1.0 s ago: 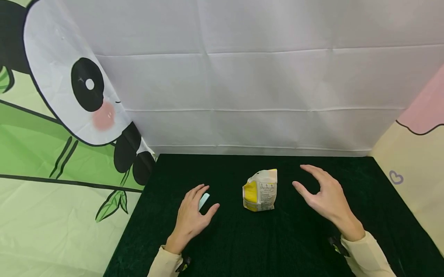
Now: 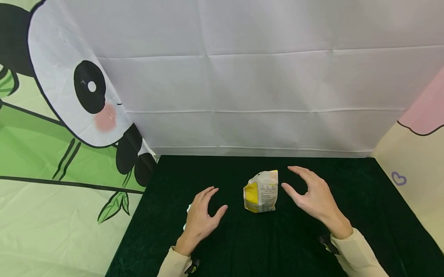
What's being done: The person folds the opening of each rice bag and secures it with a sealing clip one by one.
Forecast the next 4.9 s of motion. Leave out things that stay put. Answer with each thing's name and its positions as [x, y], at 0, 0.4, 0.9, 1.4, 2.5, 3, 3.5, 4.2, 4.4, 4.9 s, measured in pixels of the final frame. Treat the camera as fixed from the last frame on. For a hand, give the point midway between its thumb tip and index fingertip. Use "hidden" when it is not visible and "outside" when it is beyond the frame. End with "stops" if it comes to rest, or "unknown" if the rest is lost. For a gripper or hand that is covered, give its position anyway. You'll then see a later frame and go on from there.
left hand: [216, 196] [220, 195] [223, 194] [229, 194] [240, 190] [244, 190] [247, 186] [250, 178] [251, 177] [251, 175]
right hand: [279, 176] [275, 174] [271, 173] [268, 173] [259, 174] stops

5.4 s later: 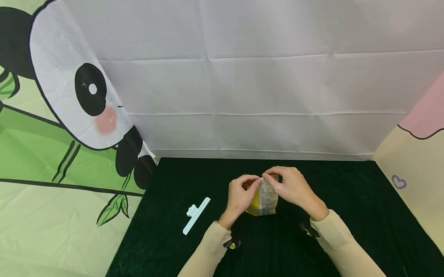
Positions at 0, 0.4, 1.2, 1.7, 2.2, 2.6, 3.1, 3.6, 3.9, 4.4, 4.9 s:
yellow and white rice bag: [262, 196] [262, 197] [261, 198] [262, 197] [261, 197] [260, 198] [259, 198] [260, 199] [261, 198] [265, 194] [268, 184]
left hand: [254, 179] [254, 179] [249, 183] [249, 185] [248, 182] [249, 183] [249, 184] [247, 186] [248, 185] [252, 182] [251, 179]

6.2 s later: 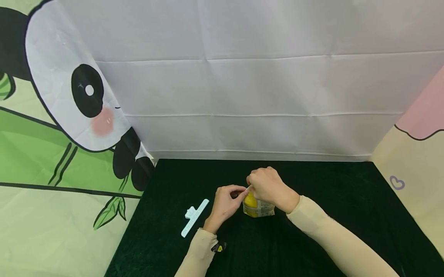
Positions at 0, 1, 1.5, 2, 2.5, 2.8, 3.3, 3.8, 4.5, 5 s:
yellow and white rice bag: [259, 203] [257, 202] [260, 195] [263, 187] [262, 185] [262, 187] [260, 192] [258, 198] stops
left hand: [241, 190] [239, 191] [241, 187] [243, 181] [234, 181] [229, 183] [218, 187] [203, 194] [191, 203] [186, 206]
right hand: [245, 186] [242, 187] [249, 179] [252, 172] [250, 171] [249, 174] [248, 177] [246, 183] stops

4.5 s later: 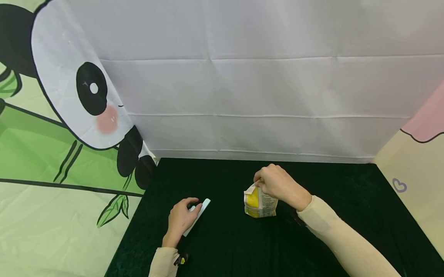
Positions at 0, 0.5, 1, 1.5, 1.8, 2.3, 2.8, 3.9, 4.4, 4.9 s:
light blue sealing clip: [197, 216] [197, 216] [198, 212] [201, 211] [201, 211] [199, 212] [198, 207] [211, 194] [218, 192] [220, 190]
left hand: [194, 202] [189, 205] [188, 206] [191, 205] [191, 207] [191, 207] [192, 201] [200, 194] [207, 191] [208, 190]

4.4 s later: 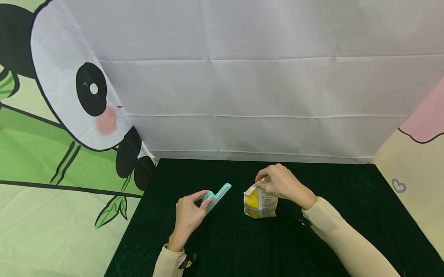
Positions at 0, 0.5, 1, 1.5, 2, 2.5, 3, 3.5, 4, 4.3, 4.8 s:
light blue sealing clip: [214, 199] [216, 198] [219, 195] [225, 193] [234, 193] [240, 191] [243, 191] [243, 190] [247, 190] [247, 190] [249, 192]
left hand: [205, 195] [206, 193] [210, 192] [216, 189] [224, 189] [230, 188] [233, 186] [233, 186] [235, 187] [236, 187] [238, 189]

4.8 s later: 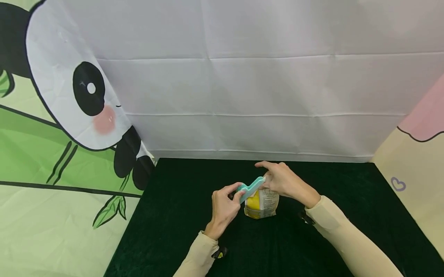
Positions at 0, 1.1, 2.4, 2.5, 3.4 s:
right hand: [252, 176] [264, 189] [265, 207] stops

